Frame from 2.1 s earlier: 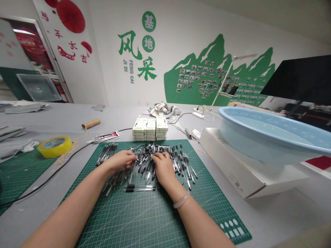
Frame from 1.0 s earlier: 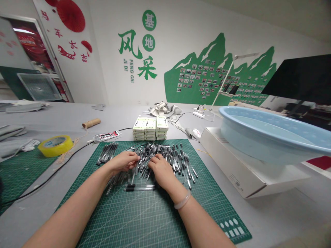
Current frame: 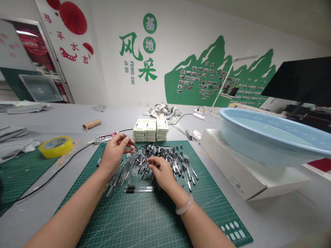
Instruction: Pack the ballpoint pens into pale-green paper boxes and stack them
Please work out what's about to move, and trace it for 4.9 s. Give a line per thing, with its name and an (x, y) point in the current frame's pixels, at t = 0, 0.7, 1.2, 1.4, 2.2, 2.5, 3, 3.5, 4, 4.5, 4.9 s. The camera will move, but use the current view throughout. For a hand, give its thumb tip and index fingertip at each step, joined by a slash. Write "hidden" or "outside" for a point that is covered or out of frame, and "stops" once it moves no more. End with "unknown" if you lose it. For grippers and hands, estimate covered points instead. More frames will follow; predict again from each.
clear pen with black grip: (146, 160) (148, 166) (151, 169) (147, 191) (104, 229) (93, 236) (112, 205) (127, 181) (139, 166) stops
thin pen refill: (130, 145) (143, 152) (128, 143) (130, 147) (133, 149) (133, 149) (130, 148) (127, 146) (123, 145) stops
left hand: (131, 138)/(131, 141) (146, 150)/(147, 150) (123, 137)/(123, 137) (127, 139)/(127, 139) (130, 144)/(130, 145) (129, 145)/(129, 145) (128, 144)/(127, 144) (123, 142)/(123, 142) (117, 136)/(117, 137) (116, 137)/(115, 138) (117, 135)/(116, 135)
right hand: (150, 166)/(147, 162) (149, 165)/(146, 161) (151, 164)/(151, 160) (150, 162)/(147, 162) (110, 234)/(112, 210) outside/(98, 226) (101, 240)/(96, 242) (133, 185)/(129, 184) (141, 170)/(137, 167) stops

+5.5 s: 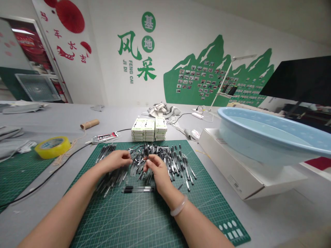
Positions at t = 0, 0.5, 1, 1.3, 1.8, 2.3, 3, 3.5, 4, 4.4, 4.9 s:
clear pen with black grip: (147, 163) (156, 158) (156, 157) (155, 158) (152, 167) (147, 167) (147, 167) (147, 166) (146, 166) (146, 166) (149, 162)
left hand: (134, 162)/(132, 162) (129, 165)/(127, 166) (142, 178)/(145, 178) (145, 178)/(148, 178) (139, 150)/(138, 149) (137, 149)/(138, 147) (140, 156)/(142, 155) (141, 156)/(142, 151) (142, 154)/(143, 154) (142, 154)/(145, 153) (131, 146)/(136, 145)
right hand: (148, 161)/(148, 158) (155, 155)/(153, 150) (156, 154)/(153, 149) (155, 155)/(152, 150) (153, 157)/(147, 155) (143, 164)/(145, 163) (144, 166)/(144, 164) (142, 166)/(146, 164) (144, 163)/(142, 167) (145, 162)/(142, 169) (148, 160)/(144, 162)

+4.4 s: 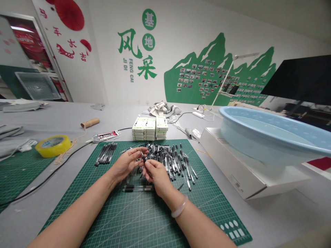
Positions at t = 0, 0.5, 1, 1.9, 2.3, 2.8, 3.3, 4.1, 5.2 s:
clear pen with black grip: (147, 165) (150, 162) (152, 169) (112, 159) (98, 155) stops
clear pen with black grip: (139, 187) (139, 187) (139, 187) (139, 187) (139, 187) (139, 187) (135, 188) (138, 184) (152, 161)
thin pen refill: hidden hidden hidden hidden hidden hidden (136, 168) (143, 162) (131, 145)
left hand: (143, 153)/(146, 152) (132, 145)/(137, 145) (155, 167)/(154, 168) (99, 155)/(100, 151) (128, 157)/(127, 158) (132, 156)/(129, 159) (136, 167)/(135, 168) (141, 163)/(140, 163) (123, 137)/(124, 138)
right hand: (146, 162)/(143, 168) (149, 159)/(145, 161) (156, 156)/(156, 154) (154, 158)/(155, 155) (153, 160)/(153, 156) (154, 159)/(153, 156) (137, 195)/(138, 188) (146, 182)/(144, 182) (150, 162)/(148, 155)

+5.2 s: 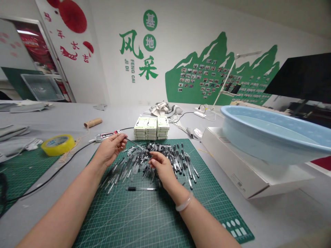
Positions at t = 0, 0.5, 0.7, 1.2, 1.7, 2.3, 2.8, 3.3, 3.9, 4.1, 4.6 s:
thin pen refill: (133, 143) (131, 145) (131, 145) (141, 150) hidden hidden hidden hidden hidden hidden hidden
left hand: (126, 136)/(127, 137) (125, 135)/(125, 138) (126, 135)/(125, 138) (136, 147)/(139, 149) (126, 161)/(126, 162) (142, 146)/(142, 145) (147, 151)/(148, 150) stops
right hand: (152, 161)/(150, 154) (150, 163)/(146, 156) (150, 164)/(146, 157) (150, 161)/(148, 155) (150, 161)/(149, 156) (149, 162)/(148, 156) (149, 162)/(149, 156) (147, 162)/(150, 162) (148, 160)/(149, 162) (151, 157)/(146, 163) (147, 162)/(150, 163)

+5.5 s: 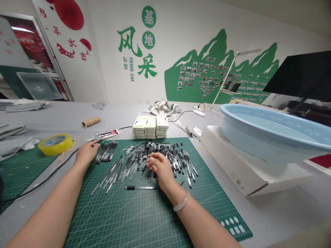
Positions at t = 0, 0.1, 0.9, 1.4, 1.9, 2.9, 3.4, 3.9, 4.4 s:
clear pen with black grip: (96, 143) (98, 144) hidden hidden hidden (98, 153) stops
clear pen with black grip: (141, 188) (141, 188) (141, 188) (141, 188) (141, 188) (141, 188) (141, 188) (135, 188) (145, 173)
thin pen refill: hidden hidden hidden hidden hidden (145, 161) (139, 148) (126, 143) (129, 146)
left hand: (100, 143)/(99, 141) (101, 145)/(100, 141) (119, 152)/(117, 153) (125, 158)/(122, 160) (122, 155)/(121, 155) (145, 159)/(147, 160) (140, 146)/(143, 146) (129, 140)/(130, 144) (129, 139)/(131, 144)
right hand: (151, 158)/(151, 157) (151, 158)/(151, 157) (150, 160)/(149, 158) (149, 161)/(148, 159) (149, 162)/(148, 160) (149, 158)/(150, 158) (151, 156)/(153, 156) (134, 191)/(134, 187) (142, 168)/(141, 166)

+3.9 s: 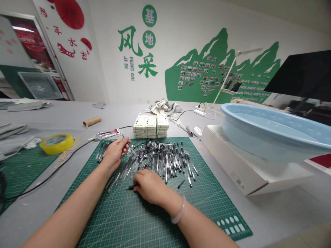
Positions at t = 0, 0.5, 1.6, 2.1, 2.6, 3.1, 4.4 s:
clear pen with black grip: (136, 187) (146, 171) (146, 172) (147, 171) (151, 167) (155, 162) (152, 162)
thin pen refill: (127, 142) (130, 145) (130, 144) (140, 147) hidden hidden hidden
left hand: (130, 139)/(130, 143) (130, 139)/(131, 143) (132, 138)/(133, 143) (142, 147)/(145, 148) (122, 151)/(122, 152) (131, 155)/(132, 156) (143, 147)/(143, 145)
right hand: (135, 190)/(134, 186) (143, 167)/(142, 165) (142, 166)/(142, 166) (145, 162)/(145, 162) (149, 158)/(149, 158) (155, 154)/(156, 154) (152, 157)/(152, 156)

